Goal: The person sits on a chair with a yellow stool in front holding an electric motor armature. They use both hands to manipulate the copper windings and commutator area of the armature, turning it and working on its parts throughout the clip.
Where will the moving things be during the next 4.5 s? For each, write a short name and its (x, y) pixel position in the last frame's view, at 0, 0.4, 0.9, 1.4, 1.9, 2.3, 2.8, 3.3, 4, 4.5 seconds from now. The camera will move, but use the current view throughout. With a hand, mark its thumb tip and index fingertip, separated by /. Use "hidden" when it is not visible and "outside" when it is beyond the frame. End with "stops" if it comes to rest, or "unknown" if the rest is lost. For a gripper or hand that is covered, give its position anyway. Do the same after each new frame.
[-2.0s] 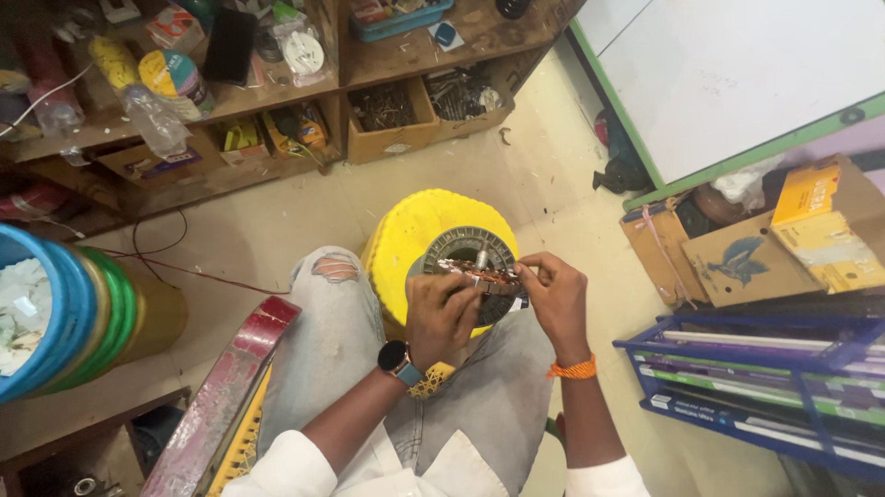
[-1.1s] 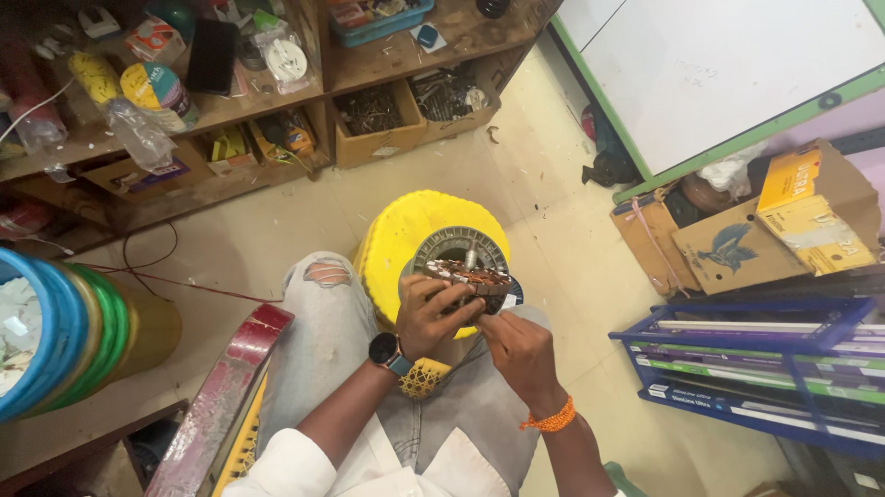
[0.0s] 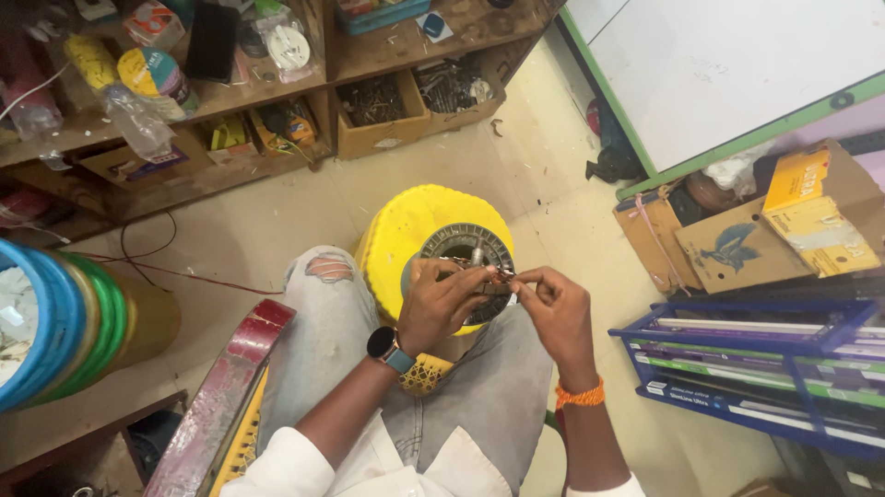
left hand: (484, 299)/(491, 268) (481, 303)/(489, 290) (473, 296)/(465, 303) (475, 288)/(467, 291) (482, 297)/(494, 269) (483, 295)/(489, 276) (477, 305)/(495, 297) (486, 311)/(490, 298) (479, 297)/(481, 291) (481, 290)/(473, 296)
right hand: (516, 287)/(517, 283) (496, 309)/(493, 301) (501, 312)/(507, 309) (495, 254)/(497, 255) (515, 296)/(518, 291) (500, 306)/(504, 302) (489, 326)/(489, 324) (489, 329)/(494, 323) (490, 270)/(491, 263) (499, 256)/(501, 251)

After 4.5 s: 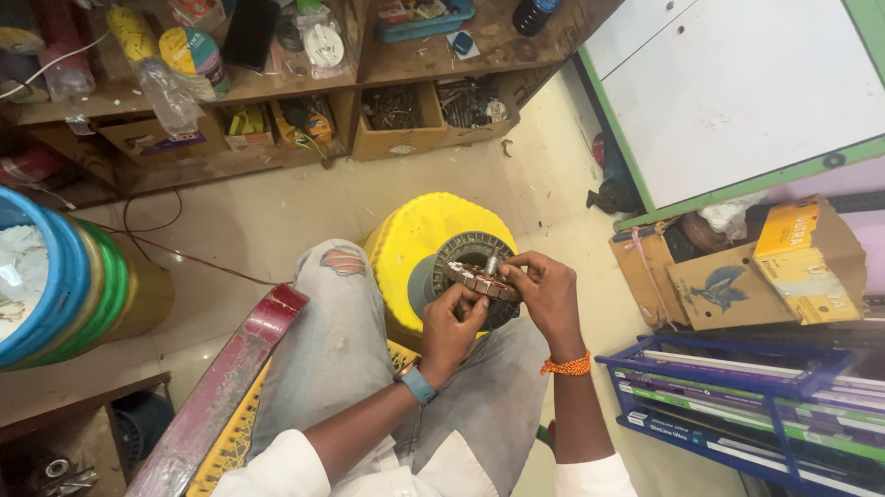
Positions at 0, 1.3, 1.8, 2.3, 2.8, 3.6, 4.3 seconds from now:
left hand: (485, 300)/(477, 304) (483, 316)/(509, 311) (487, 315)/(478, 314) (479, 302)/(470, 305) (487, 308)/(498, 281) (478, 301)/(495, 283) (477, 302)/(473, 305)
right hand: (506, 269)/(508, 264) (493, 318)/(499, 325) (517, 322)/(523, 320) (499, 268)/(500, 262) (522, 306)/(524, 301) (491, 316)/(490, 311) (499, 280)/(504, 277)

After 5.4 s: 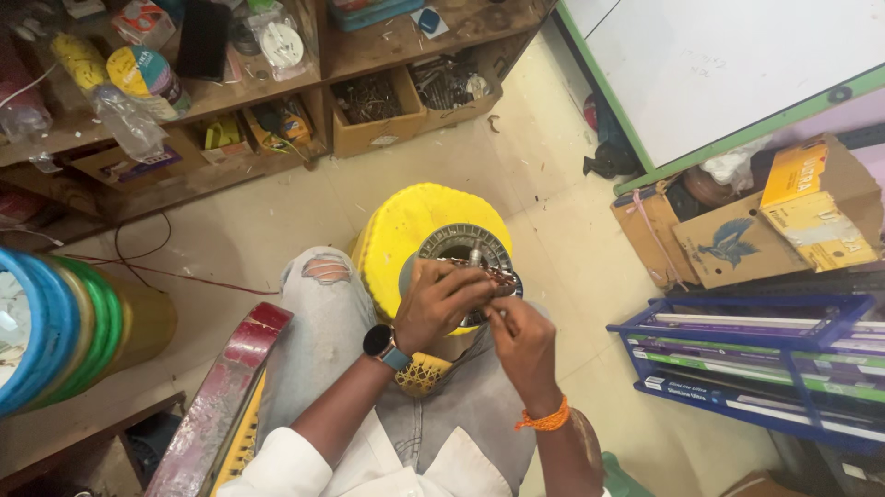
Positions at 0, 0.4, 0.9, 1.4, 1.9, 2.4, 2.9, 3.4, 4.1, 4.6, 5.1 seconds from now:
left hand: (479, 302)/(491, 286) (483, 299)/(465, 307) (473, 291)/(462, 298) (471, 291)/(461, 295) (479, 298)/(486, 278) (475, 297)/(485, 276) (472, 300)/(465, 300) (470, 293)/(463, 295) (476, 294)/(484, 269) (473, 302)/(489, 294) (471, 298)/(459, 305)
right hand: (489, 309)/(495, 305) (499, 330)/(504, 325) (486, 262)/(490, 257) (490, 250)/(494, 246) (520, 295)/(523, 289) (487, 316)/(492, 310) (511, 317)/(515, 314) (480, 258)/(483, 254) (508, 297)/(511, 293) (485, 311)/(487, 306) (505, 308)/(508, 304)

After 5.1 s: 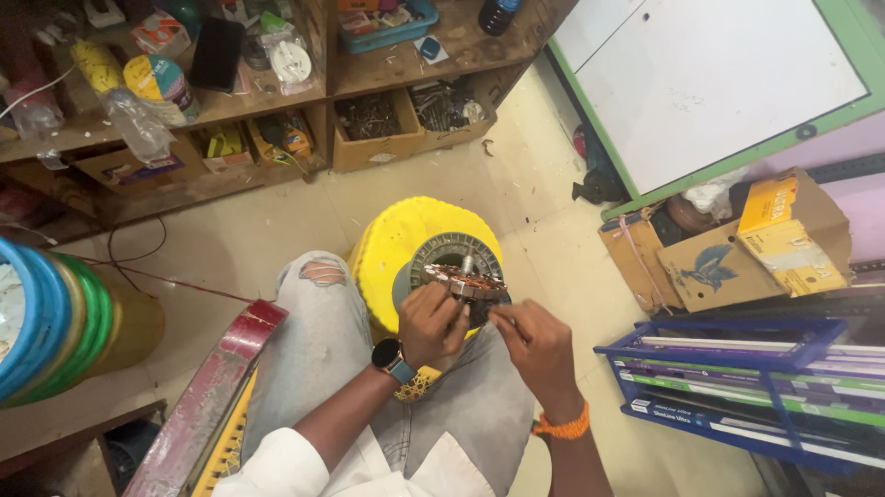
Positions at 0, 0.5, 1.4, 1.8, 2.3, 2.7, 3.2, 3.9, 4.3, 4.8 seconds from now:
left hand: (463, 306)/(451, 313) (460, 300)/(450, 304) (472, 308)/(479, 290) (471, 305)/(460, 310) (464, 297)/(454, 304) (476, 301)/(481, 279) (473, 306)/(481, 286) (479, 307)/(483, 285) (476, 306)/(477, 275) (475, 312)/(469, 305)
right hand: (495, 316)/(499, 312) (477, 269)/(477, 264) (483, 313)/(488, 310) (484, 336)/(490, 334) (478, 269)/(481, 266) (498, 269)/(501, 267) (488, 305)/(493, 300) (488, 309)/(492, 311) (486, 307)/(489, 308) (474, 336)/(477, 327)

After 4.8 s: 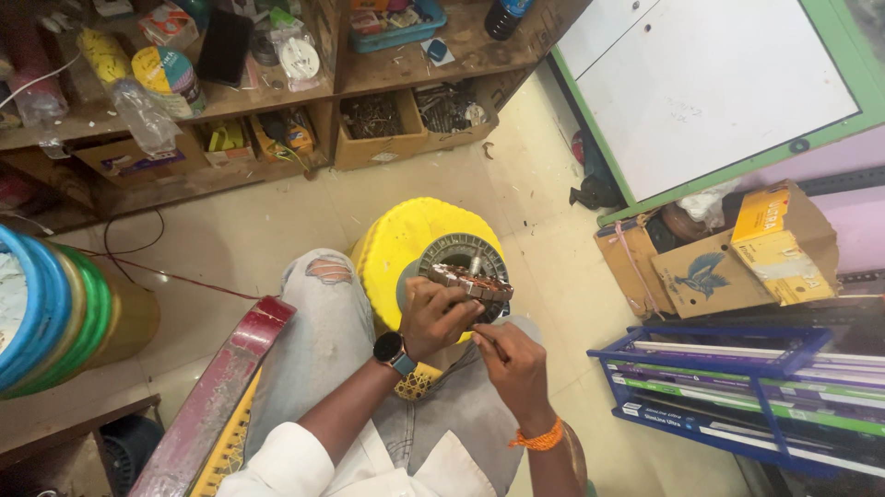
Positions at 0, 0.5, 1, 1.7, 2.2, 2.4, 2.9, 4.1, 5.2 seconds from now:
left hand: (478, 313)/(473, 306) (466, 299)/(460, 305) (477, 308)/(485, 274) (478, 307)/(488, 287) (470, 304)/(480, 284) (459, 312)/(482, 290) (467, 309)/(458, 311) (473, 311)/(482, 290) (466, 301)/(459, 301)
right hand: (477, 337)/(479, 328) (486, 274)/(487, 267) (507, 281)/(509, 280) (491, 313)/(494, 316) (476, 313)/(481, 314) (463, 320)/(469, 320) (500, 312)/(505, 310) (486, 318)/(491, 314) (486, 265)/(489, 261)

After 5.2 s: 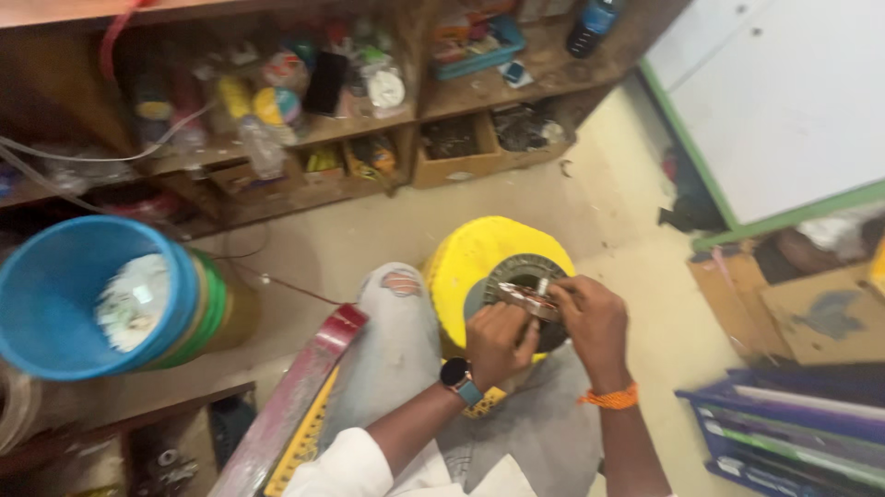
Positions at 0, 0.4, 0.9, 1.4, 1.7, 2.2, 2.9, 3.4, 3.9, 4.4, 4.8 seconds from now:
left hand: (531, 321)/(522, 321) (537, 331)/(551, 301) (532, 332)/(546, 315) (534, 331)/(527, 333) (521, 323)/(515, 324) (540, 332)/(547, 302) (538, 330)/(551, 310) (531, 346)/(544, 334) (519, 318)/(513, 315) (531, 326)/(521, 298) (534, 343)/(532, 323)
right hand: (553, 286)/(557, 282) (570, 323)/(575, 321) (548, 339)/(552, 334) (556, 356)/(563, 355) (537, 301)/(543, 297) (565, 306)/(567, 305) (557, 332)/(561, 337) (539, 352)/(538, 348) (544, 303)/(548, 300) (545, 307)/(550, 302) (536, 340)/(542, 334)

